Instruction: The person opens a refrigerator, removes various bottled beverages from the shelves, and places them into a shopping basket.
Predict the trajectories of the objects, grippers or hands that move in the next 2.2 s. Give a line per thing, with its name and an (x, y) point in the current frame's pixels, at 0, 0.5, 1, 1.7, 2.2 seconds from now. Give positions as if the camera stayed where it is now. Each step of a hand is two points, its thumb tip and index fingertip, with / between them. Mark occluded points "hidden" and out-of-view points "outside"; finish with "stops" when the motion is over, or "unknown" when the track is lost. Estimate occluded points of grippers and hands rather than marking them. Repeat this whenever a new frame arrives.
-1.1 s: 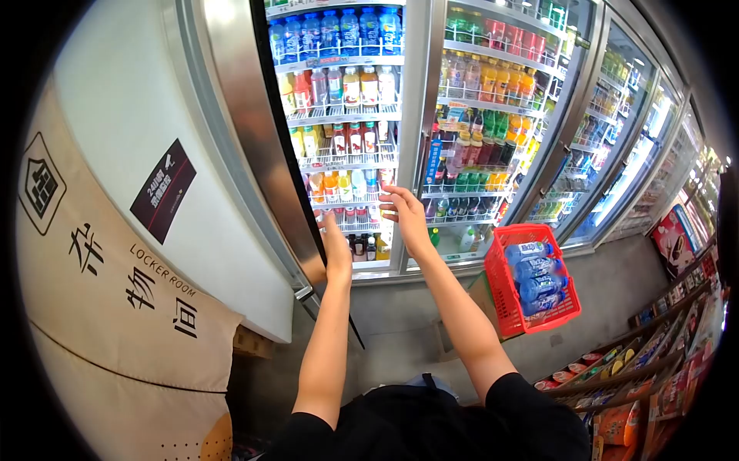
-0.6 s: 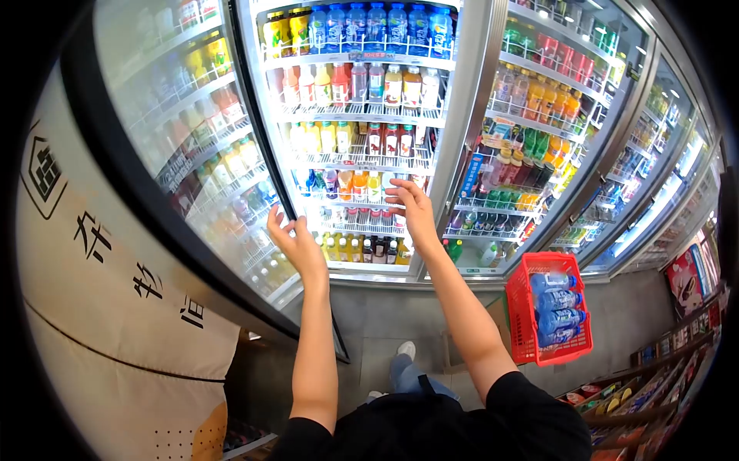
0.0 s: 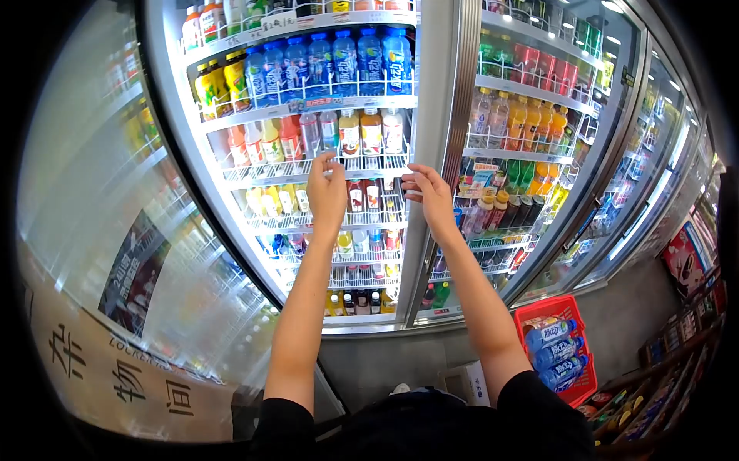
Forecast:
left hand: (338, 167)/(332, 157) (342, 121)/(341, 116) (364, 68)/(366, 62) (384, 54)/(388, 56) (381, 59)/(380, 48)
right hand: (419, 174)/(409, 168) (386, 121)/(391, 105) (395, 68)/(408, 60) (400, 73)/(413, 61) (390, 75)/(404, 53)

